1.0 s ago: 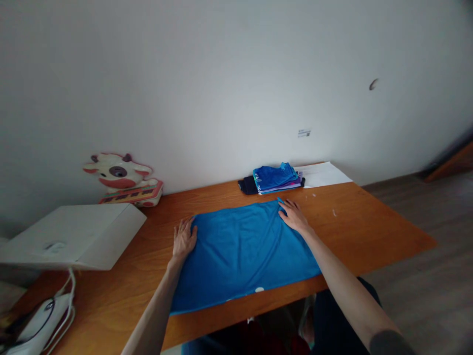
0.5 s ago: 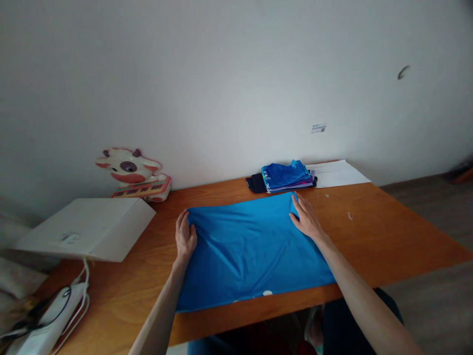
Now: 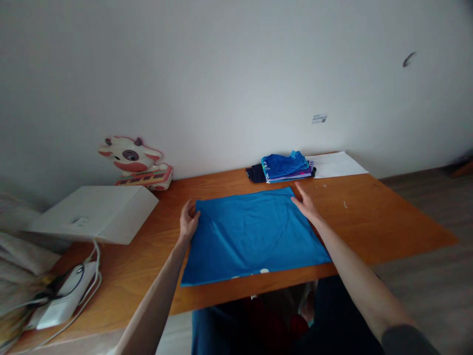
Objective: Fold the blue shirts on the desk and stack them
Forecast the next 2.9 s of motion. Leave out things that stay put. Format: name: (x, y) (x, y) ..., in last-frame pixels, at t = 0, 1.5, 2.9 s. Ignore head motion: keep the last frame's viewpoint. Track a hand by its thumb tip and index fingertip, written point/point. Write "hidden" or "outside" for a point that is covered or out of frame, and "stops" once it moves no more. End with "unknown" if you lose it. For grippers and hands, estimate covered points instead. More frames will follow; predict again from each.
blue shirt: (249, 232) (251, 236) (255, 257)
left hand: (199, 212)/(191, 201) (182, 286)/(182, 290) (181, 307)/(179, 296)
right hand: (294, 198)/(296, 185) (331, 257)/(330, 265) (347, 280)/(341, 270)

